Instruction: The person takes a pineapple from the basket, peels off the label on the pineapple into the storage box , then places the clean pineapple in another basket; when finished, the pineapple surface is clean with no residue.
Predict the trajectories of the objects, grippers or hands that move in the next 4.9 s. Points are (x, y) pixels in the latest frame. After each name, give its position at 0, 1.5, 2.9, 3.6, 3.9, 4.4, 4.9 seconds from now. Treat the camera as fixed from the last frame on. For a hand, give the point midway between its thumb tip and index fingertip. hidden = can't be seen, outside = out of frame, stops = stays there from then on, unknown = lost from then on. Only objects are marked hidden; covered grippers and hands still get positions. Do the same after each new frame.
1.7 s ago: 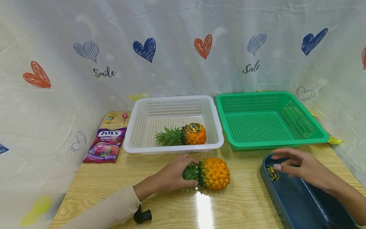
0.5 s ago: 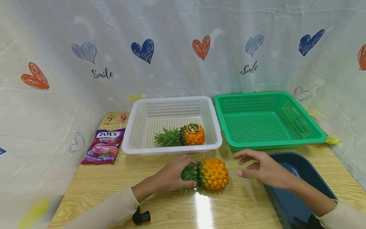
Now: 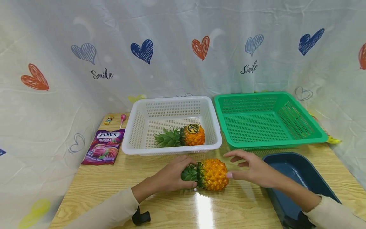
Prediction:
small pineapple without label: (207, 175) (205, 174) (217, 171) (240, 159) (249, 152) (253, 140) (256, 133)
left hand: (196, 175) (196, 174) (190, 163) (174, 149) (169, 148) (168, 152) (167, 153)
right hand: (224, 164) (204, 173) (219, 167) (242, 156) (251, 148) (256, 136) (258, 129)

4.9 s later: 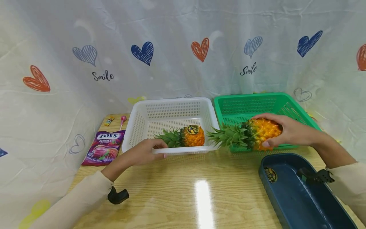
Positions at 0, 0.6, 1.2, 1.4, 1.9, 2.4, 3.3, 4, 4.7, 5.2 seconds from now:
small pineapple without label: (256, 134) (256, 128) (260, 123) (261, 120) (262, 115) (264, 112) (258, 115) (255, 114) (254, 117) (253, 116)
right hand: (257, 130) (258, 125) (262, 118) (263, 115) (266, 110) (268, 107) (261, 109) (257, 108) (257, 111) (257, 112)

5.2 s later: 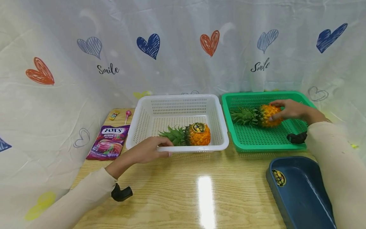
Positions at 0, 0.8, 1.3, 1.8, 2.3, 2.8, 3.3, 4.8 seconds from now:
right hand: (268, 111) (269, 108) (269, 109) (269, 109) (270, 106) (268, 102) (267, 100) (209, 123)

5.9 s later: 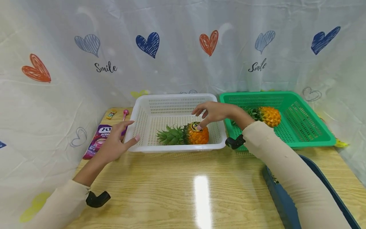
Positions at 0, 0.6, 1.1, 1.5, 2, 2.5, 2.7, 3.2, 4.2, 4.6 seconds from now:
right hand: (192, 121) (187, 123) (187, 129) (187, 130) stops

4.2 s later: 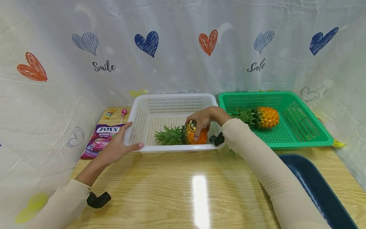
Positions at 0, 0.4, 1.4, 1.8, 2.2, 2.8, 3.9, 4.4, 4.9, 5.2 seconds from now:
small pineapple with round label: (189, 134) (188, 134) (188, 131) (190, 126) (191, 124) (199, 123) (209, 141) (209, 160) (206, 182) (206, 185)
right hand: (188, 132) (187, 131) (187, 128) (189, 122) (191, 121) (200, 119) (211, 139) (211, 158) (208, 179) (209, 184)

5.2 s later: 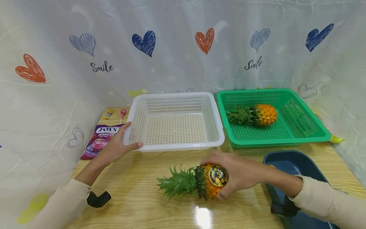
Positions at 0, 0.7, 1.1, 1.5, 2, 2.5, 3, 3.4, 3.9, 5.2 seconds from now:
right hand: (207, 181) (206, 176) (204, 177) (204, 175) stops

